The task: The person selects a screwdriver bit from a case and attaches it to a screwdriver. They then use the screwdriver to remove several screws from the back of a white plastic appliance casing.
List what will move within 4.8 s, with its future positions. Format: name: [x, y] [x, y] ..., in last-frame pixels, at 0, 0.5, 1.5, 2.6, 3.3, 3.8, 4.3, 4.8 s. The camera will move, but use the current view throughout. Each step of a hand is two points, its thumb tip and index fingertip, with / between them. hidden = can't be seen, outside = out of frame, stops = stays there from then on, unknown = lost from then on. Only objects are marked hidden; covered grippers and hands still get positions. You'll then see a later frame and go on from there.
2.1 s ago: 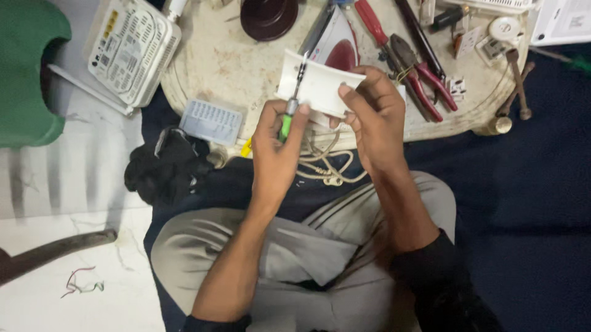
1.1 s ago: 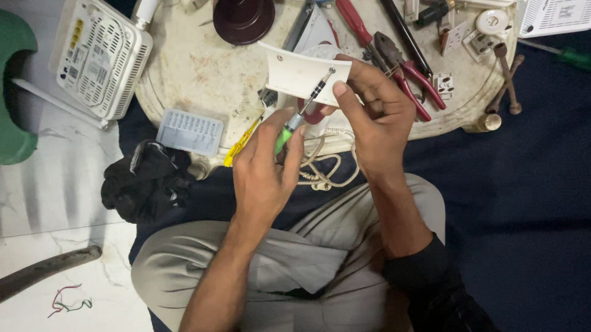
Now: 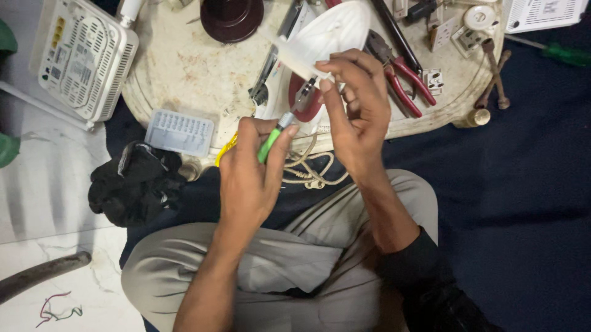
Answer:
green-handled screwdriver: [288, 118] [287, 113] [282, 110] [301, 91] [295, 98] [291, 96] [293, 90] [301, 84]
white plastic appliance casing: [321, 46] [304, 73] [313, 73] [324, 60] [326, 68] [321, 71] [324, 49] [331, 40]
left hand: [291, 132]/[273, 129] [295, 127]/[278, 120] [286, 122]/[272, 115] [302, 110]/[287, 85] [294, 100]/[283, 112] [292, 122]/[285, 100] [292, 112]/[283, 101] [289, 119]/[272, 103]
right hand: [327, 83]/[325, 70] [319, 90]/[337, 55] [314, 83]/[324, 55] [323, 66]/[334, 34] [318, 78]/[324, 45] [318, 78]/[328, 48] [323, 61]/[338, 24] [338, 47]/[359, 2]

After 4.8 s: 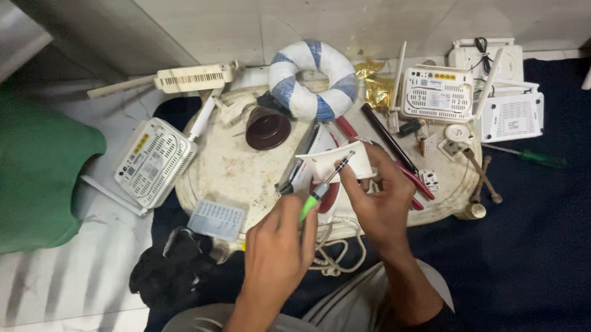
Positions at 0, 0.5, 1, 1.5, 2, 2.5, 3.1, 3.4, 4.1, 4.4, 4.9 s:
green-handled screwdriver: [321, 189] [319, 199] [321, 202] [311, 197] [319, 194] [308, 191] [306, 181] [324, 182] [298, 222] [303, 210] [304, 208]
white plastic appliance casing: [338, 164] [340, 169] [352, 165] [356, 159] [342, 164] [330, 163] [300, 170] [292, 175] [273, 171] [277, 171] [272, 161]
left hand: [313, 212]/[301, 201] [313, 223]/[302, 197] [321, 221]/[308, 208] [302, 208]/[299, 212] [318, 213]/[306, 204] [297, 204]/[300, 216] [301, 200]/[294, 191] [309, 199]/[298, 181] [262, 184]/[255, 160] [267, 188]/[263, 163] [267, 189]/[261, 167]
right hand: [343, 168]/[354, 145] [341, 173]/[353, 148] [346, 172]/[351, 152] [342, 168]/[346, 151] [341, 169]/[350, 152] [331, 167]/[341, 150] [328, 172]/[314, 165] [325, 166]/[315, 180] [299, 223]/[271, 218] [308, 204]/[279, 200] [313, 203]/[287, 205]

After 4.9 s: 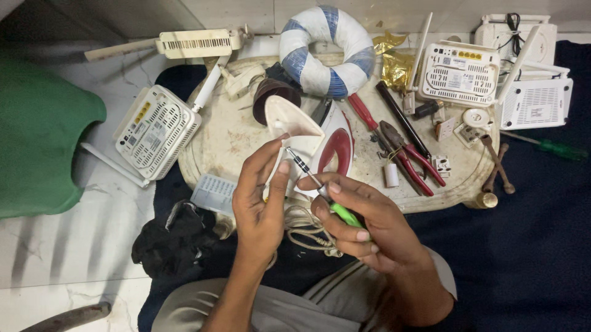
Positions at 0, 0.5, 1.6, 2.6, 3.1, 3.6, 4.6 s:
green-handled screwdriver: [325, 192] [329, 187] [326, 182] [321, 183] [324, 178] [320, 183] [305, 177]
white plastic appliance casing: [292, 136] [293, 136] [282, 136] [276, 136] [273, 133] [279, 140] [258, 136]
left hand: [285, 169]/[279, 143] [290, 169]/[287, 145] [285, 164]/[286, 140] [280, 161]/[282, 137] [282, 171]/[289, 140] [281, 163]/[283, 137] [262, 161]/[265, 135]
right hand: [336, 187]/[306, 187] [322, 197]/[318, 173] [326, 185]/[308, 195] [327, 174]/[312, 191] [318, 186]/[304, 182] [318, 198]/[302, 178] [322, 179]/[312, 194]

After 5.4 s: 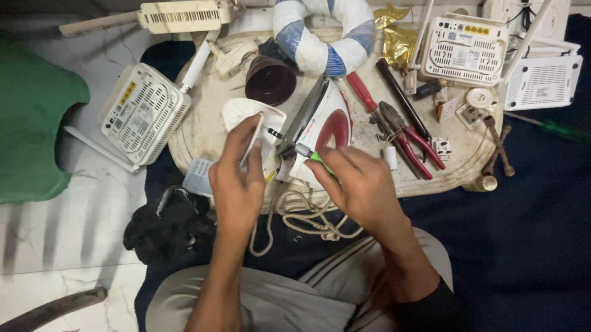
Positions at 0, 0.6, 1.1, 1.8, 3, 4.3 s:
green-handled screwdriver: [306, 151] [311, 155] [318, 157] [316, 160] [308, 162] [307, 166]
white plastic appliance casing: [254, 129] [272, 144] [278, 141] [274, 132] [252, 124] [261, 126]
left hand: [255, 144]/[253, 115] [266, 143]/[262, 121] [269, 144]/[265, 122] [269, 142]/[266, 121] [261, 145]/[265, 119] [270, 146]/[274, 123]
right hand: [312, 167]/[323, 156] [317, 164]/[321, 176] [321, 170]/[329, 163] [322, 173]/[323, 180] [314, 179]/[317, 166] [325, 169]/[312, 182]

